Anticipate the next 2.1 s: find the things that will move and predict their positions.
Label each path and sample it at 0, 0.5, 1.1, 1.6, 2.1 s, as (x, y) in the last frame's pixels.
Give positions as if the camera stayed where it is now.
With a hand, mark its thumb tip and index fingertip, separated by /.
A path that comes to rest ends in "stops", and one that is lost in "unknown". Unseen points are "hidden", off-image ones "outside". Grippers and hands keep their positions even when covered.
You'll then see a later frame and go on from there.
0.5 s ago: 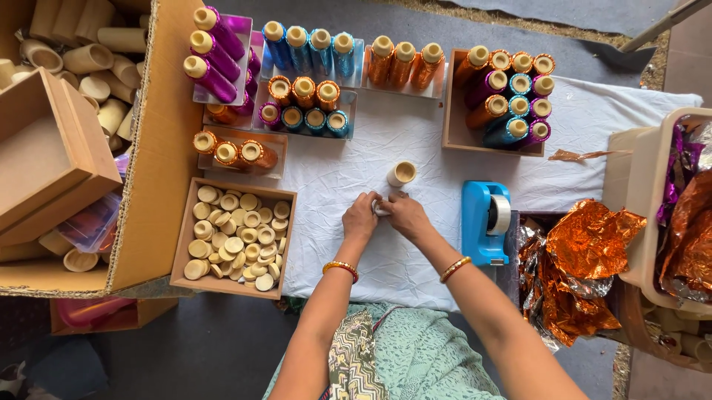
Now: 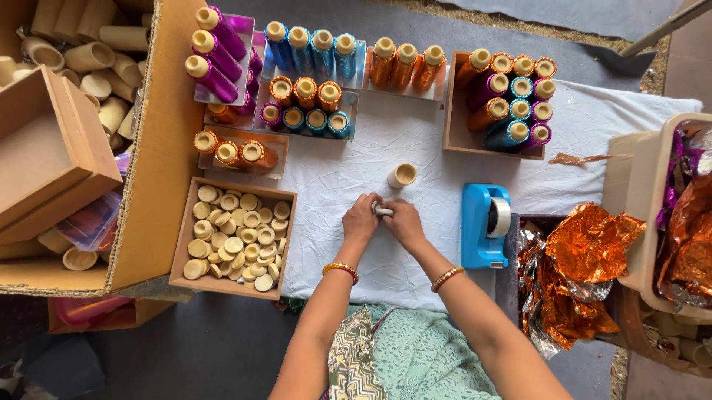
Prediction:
small whitish strip: (384, 211) (395, 200) (389, 202) (400, 210) (395, 221)
right hand: (384, 215)/(382, 206) (396, 205)/(396, 191) (393, 212)/(390, 199) (402, 219)/(399, 207) (400, 228)/(395, 216)

